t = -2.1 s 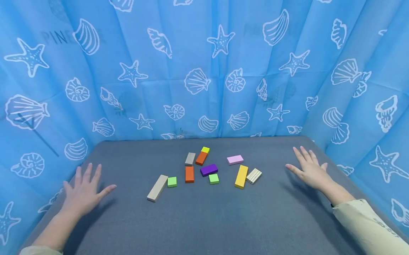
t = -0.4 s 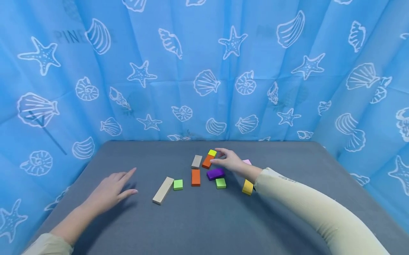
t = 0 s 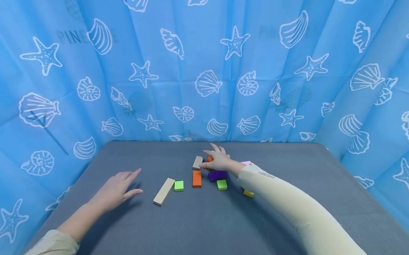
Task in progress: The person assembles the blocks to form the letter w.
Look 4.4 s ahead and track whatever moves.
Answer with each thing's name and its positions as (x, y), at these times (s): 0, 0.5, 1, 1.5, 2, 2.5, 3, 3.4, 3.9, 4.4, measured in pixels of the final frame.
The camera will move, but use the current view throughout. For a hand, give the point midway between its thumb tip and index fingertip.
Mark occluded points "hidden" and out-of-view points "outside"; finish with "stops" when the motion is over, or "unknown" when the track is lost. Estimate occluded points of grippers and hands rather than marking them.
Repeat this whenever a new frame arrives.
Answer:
short plain wooden block: (197, 162) (197, 162) (197, 162) (198, 162) (200, 158) (196, 170) (192, 189) (190, 199) stops
left hand: (146, 181) (152, 181) (156, 181) (162, 183) (167, 184) (168, 187) (172, 189) (173, 190) (172, 189) (167, 197)
right hand: (206, 158) (201, 159) (201, 161) (200, 159) (203, 153) (200, 167) (195, 184) (192, 193) stops

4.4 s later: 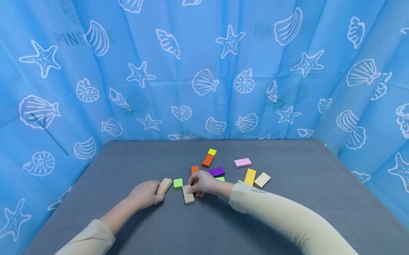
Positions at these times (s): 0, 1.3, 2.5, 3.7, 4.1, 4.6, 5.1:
long plain wooden block: (162, 189) (182, 223) (191, 225) (195, 222) (196, 219) stops
left hand: (166, 195) (188, 221) (194, 215) (197, 208) stops

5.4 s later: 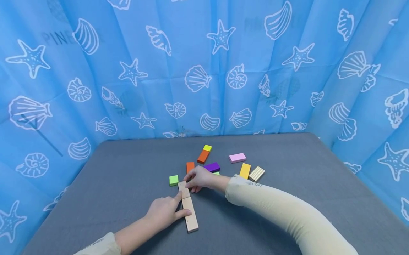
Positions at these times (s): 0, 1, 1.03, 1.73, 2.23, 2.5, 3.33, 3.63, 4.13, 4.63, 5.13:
green square block: (174, 180) (174, 180) (174, 180) (174, 180) (174, 180) (174, 180) (193, 174) (200, 186) (213, 213) (212, 215) (208, 222)
right hand: (188, 185) (187, 185) (187, 185) (185, 176) (179, 177) (180, 179) (196, 173) (204, 186) (211, 208) (214, 214) (210, 220)

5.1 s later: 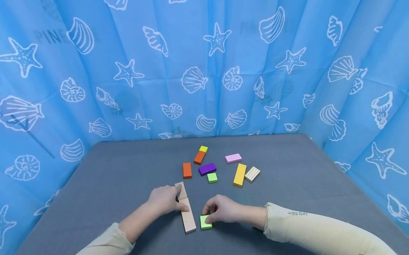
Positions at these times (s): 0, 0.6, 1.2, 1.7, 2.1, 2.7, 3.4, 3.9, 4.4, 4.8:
green square block: (206, 222) (203, 232) stops
pink rectangular block: (233, 158) (233, 158) (233, 158) (233, 158) (233, 158) (233, 158) (232, 158) (233, 151) (232, 165) (230, 177)
right hand: (208, 220) (206, 229) (206, 230) (214, 209) (219, 180) (238, 166) (238, 158) (238, 154) (237, 164) (234, 170)

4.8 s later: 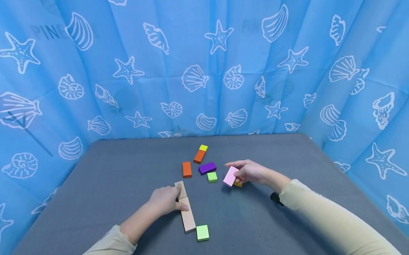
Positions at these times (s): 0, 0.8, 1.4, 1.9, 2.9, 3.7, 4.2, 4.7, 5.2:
pink rectangular block: (231, 176) (221, 197) (214, 207) (212, 213) stops
right hand: (234, 170) (224, 190) (216, 203) (213, 210) (213, 211) (216, 211) (217, 212) (217, 211) (216, 207)

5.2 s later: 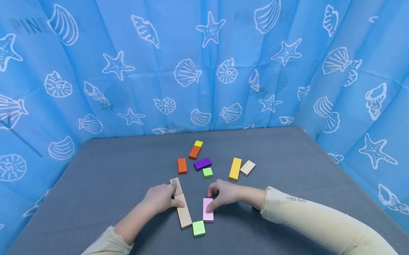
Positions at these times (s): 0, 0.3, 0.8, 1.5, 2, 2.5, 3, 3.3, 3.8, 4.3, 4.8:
purple rectangular block: (203, 164) (203, 164) (203, 164) (206, 155) (202, 173) (204, 172) (208, 177) (208, 180) (208, 186) stops
green square block: (208, 172) (208, 172) (208, 172) (208, 172) (206, 166) stops
right hand: (212, 203) (213, 174) (209, 162) (213, 157) (210, 173) (211, 168) (208, 174) (212, 177) (211, 184) (212, 187) (212, 187)

